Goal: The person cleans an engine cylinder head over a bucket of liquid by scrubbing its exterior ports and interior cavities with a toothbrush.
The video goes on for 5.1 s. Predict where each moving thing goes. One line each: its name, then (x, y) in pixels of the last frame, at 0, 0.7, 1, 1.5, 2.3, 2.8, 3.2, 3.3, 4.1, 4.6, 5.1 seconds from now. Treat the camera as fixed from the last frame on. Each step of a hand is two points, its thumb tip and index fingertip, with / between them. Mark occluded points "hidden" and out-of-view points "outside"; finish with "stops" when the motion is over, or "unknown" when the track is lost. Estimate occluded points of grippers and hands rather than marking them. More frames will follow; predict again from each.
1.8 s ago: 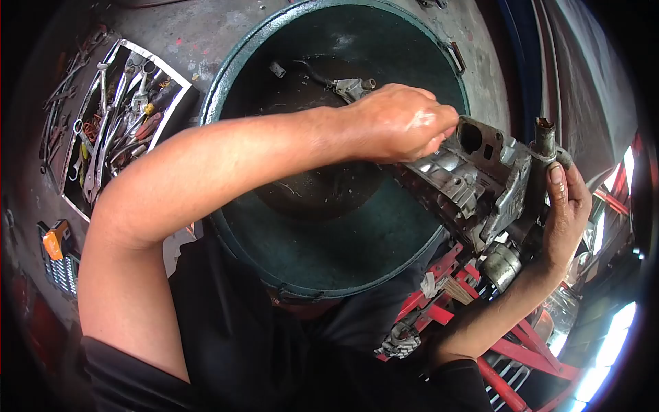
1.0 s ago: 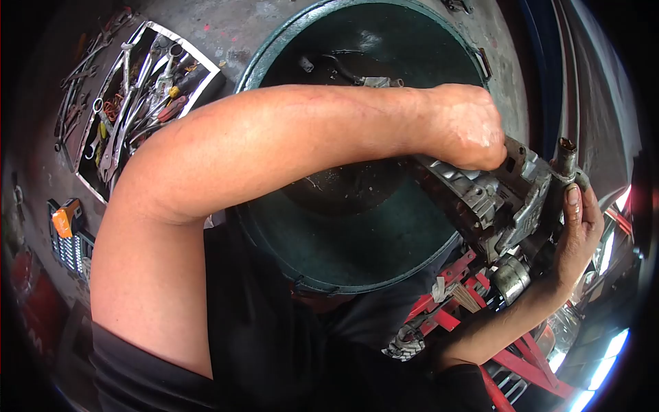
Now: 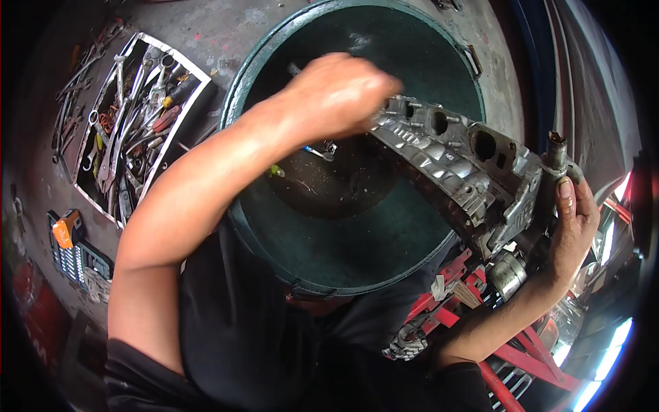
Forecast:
metal engine cylinder head: (460, 170) (471, 186) (468, 184) (475, 188) (462, 159) (459, 160) (456, 172) (457, 171) hidden hidden hidden
white and blue toothbrush: (316, 152) hidden hidden hidden (312, 78) (287, 104) (387, 120) (387, 109) hidden hidden hidden
left hand: (370, 105)/(372, 102) (473, 157)/(475, 154) (474, 157)/(477, 152) (472, 163)/(478, 158) (307, 93)/(302, 90) (322, 128)/(326, 120) (349, 137)/(355, 129) (349, 116)/(352, 105) (394, 134)/(393, 136) (391, 143)/(387, 136) (383, 134)/(387, 130)
right hand: (560, 178)/(559, 163) (561, 179)/(560, 163) (562, 181)/(560, 166) (568, 179)/(563, 166) (568, 143)/(559, 136) (570, 166)/(565, 155) (571, 191)/(571, 175) (573, 197)/(573, 179) unknown

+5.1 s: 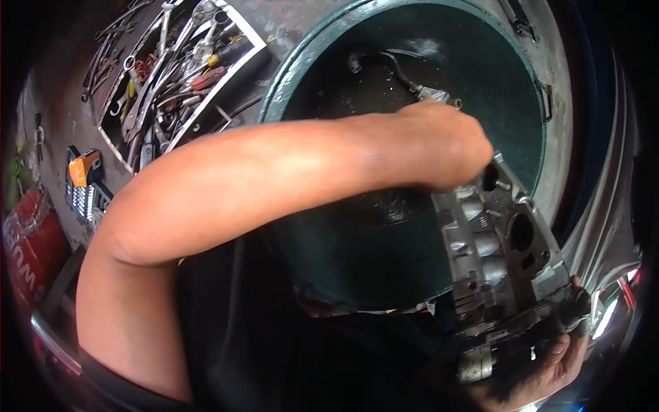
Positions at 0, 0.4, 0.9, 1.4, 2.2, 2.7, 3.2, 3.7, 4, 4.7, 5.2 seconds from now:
left hand: (441, 165)/(446, 161) (416, 158)/(419, 155) (420, 140)/(421, 139) (421, 131)/(424, 130) (413, 135)/(420, 136) (419, 133)/(419, 132) (406, 134)/(410, 123) (426, 121)/(424, 115) (419, 119)/(421, 115) (417, 132)/(416, 129) (435, 107)/(426, 113)

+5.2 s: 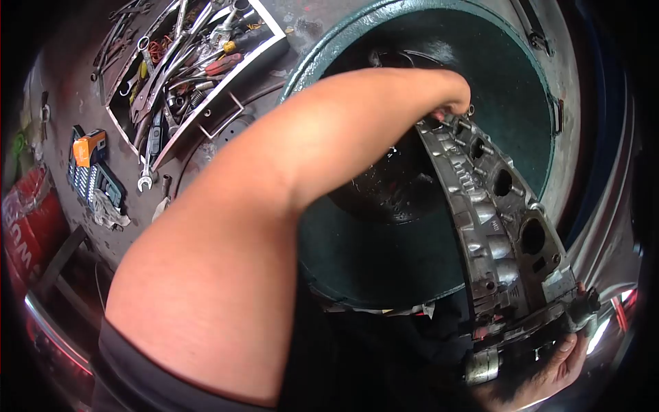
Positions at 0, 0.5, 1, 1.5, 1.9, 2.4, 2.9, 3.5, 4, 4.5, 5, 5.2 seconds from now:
metal engine cylinder head: hidden hidden hidden hidden hidden hidden hidden (506, 226) (506, 225) (503, 234) (497, 240) (499, 242)
left hand: (451, 111)/(443, 116) (419, 96)/(420, 91) (449, 103)/(448, 103) (442, 109)/(437, 108) (420, 94)/(418, 92) (440, 117)/(435, 115) (443, 109)/(438, 114) (401, 119)/(401, 112) (414, 146)/(414, 143) (400, 197)/(401, 190) (407, 198)/(399, 188) (410, 181)/(412, 174)

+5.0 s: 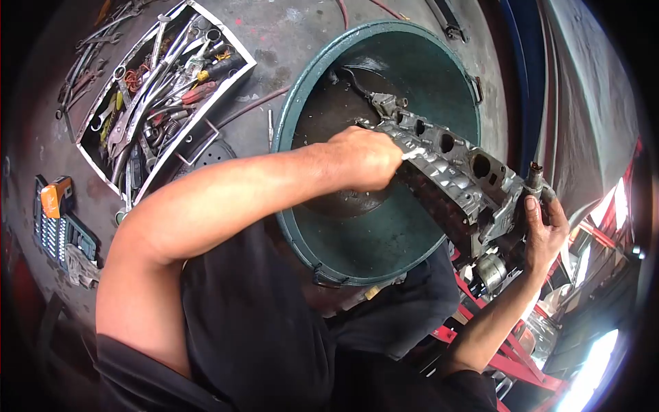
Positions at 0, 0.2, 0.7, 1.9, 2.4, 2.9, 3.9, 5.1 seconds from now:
metal engine cylinder head: (455, 180) (457, 183) (460, 178) (466, 170) (472, 176) (471, 171) (470, 181) (458, 173)
white and blue toothbrush: (410, 154) (407, 151) hidden (350, 122) (422, 142) (445, 139) (461, 150) hidden
left hand: (384, 167)/(374, 164) (383, 155)/(380, 152) (377, 132)/(382, 131) (319, 145)/(317, 137) (410, 139)/(388, 142) (435, 132)/(420, 128) (454, 144)/(444, 140) (348, 118)/(343, 114)
right hand: (529, 196)/(538, 184) (530, 195)/(540, 185) (533, 190)/(543, 180) (539, 178)/(545, 169) (550, 178)/(550, 172) (542, 173)/(548, 164) (540, 184)/(550, 176) (547, 188)/(556, 178)

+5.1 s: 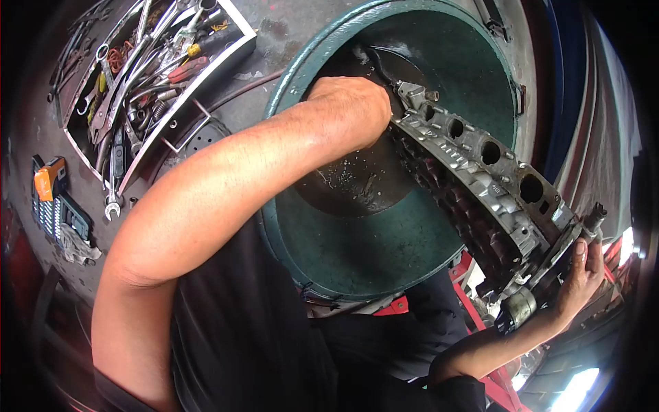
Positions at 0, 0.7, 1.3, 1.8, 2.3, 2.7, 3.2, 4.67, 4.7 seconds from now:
metal engine cylinder head: (486, 196) (499, 200) (496, 194) (513, 208) (515, 224) (511, 224) (506, 215) (507, 207) (507, 203)
white and blue toothbrush: hidden hidden (423, 102) (508, 160) (594, 142) (581, 136) (573, 132) (542, 164) (536, 149)
left hand: (365, 115)/(358, 108) (422, 131)/(418, 132) (397, 114)/(392, 109) (471, 151)/(484, 140) (604, 170)/(590, 189) (592, 162)/(583, 183) (583, 149)/(575, 170) (521, 159)/(505, 147) (519, 146)/(502, 134)
right hand: (580, 242)/(589, 229) (574, 238)/(588, 224) (586, 230)/(590, 215) (584, 233)/(592, 216) (581, 225)/(587, 211) stops

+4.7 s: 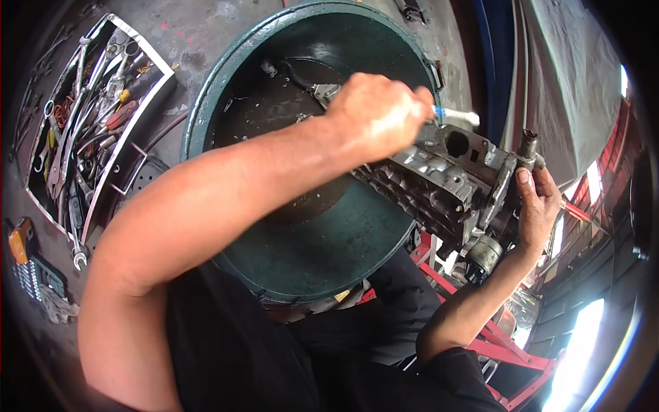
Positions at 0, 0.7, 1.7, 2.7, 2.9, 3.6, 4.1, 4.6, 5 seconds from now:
metal engine cylinder head: (435, 173) (430, 170) (424, 172) (426, 176) (429, 175) (425, 177) (423, 173) stops
white and blue toothbrush: (445, 113) (408, 97) (365, 104) (406, 143) (428, 153) (428, 154) (404, 143) (363, 138) (339, 126)
left hand: (426, 116)/(406, 110) (392, 101)/(378, 110) (350, 110)/(334, 114) (388, 135)/(366, 130) (417, 146)/(398, 140) (414, 144)/(396, 136) (393, 137)/(368, 133) (352, 136)/(328, 138) (329, 126)/(312, 129)
right hand: (518, 171)/(527, 159) (521, 170)/(527, 157) (516, 180)/(527, 165) (515, 181)/(526, 165) (516, 182)/(527, 168) (516, 187)/(525, 171) (520, 179)/(529, 164) (515, 183)/(527, 165) (513, 195)/(529, 178)

